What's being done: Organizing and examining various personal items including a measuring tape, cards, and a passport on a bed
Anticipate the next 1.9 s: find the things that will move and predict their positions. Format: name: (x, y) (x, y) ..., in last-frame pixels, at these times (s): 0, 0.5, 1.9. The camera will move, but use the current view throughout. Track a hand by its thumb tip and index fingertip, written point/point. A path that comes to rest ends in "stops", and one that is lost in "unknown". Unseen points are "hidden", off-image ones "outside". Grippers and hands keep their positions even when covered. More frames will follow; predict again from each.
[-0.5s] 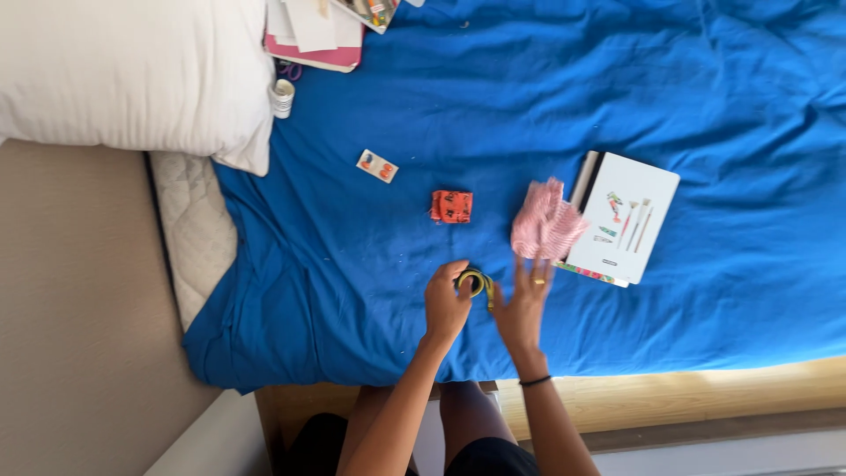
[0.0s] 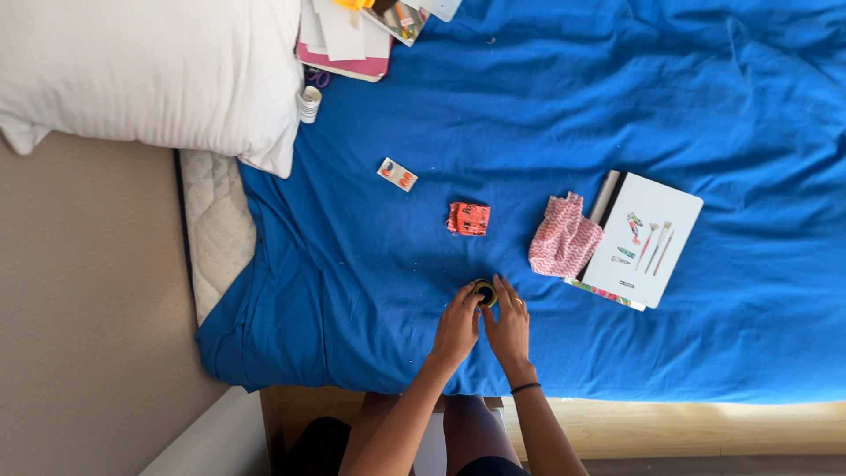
yellow coiled measuring tape: (484, 294) (479, 295) outside
left hand: (478, 312)/(482, 298) (470, 302)/(470, 286) outside/(182, 449)
right hand: (485, 306)/(492, 277) (485, 301)/(488, 282) outside

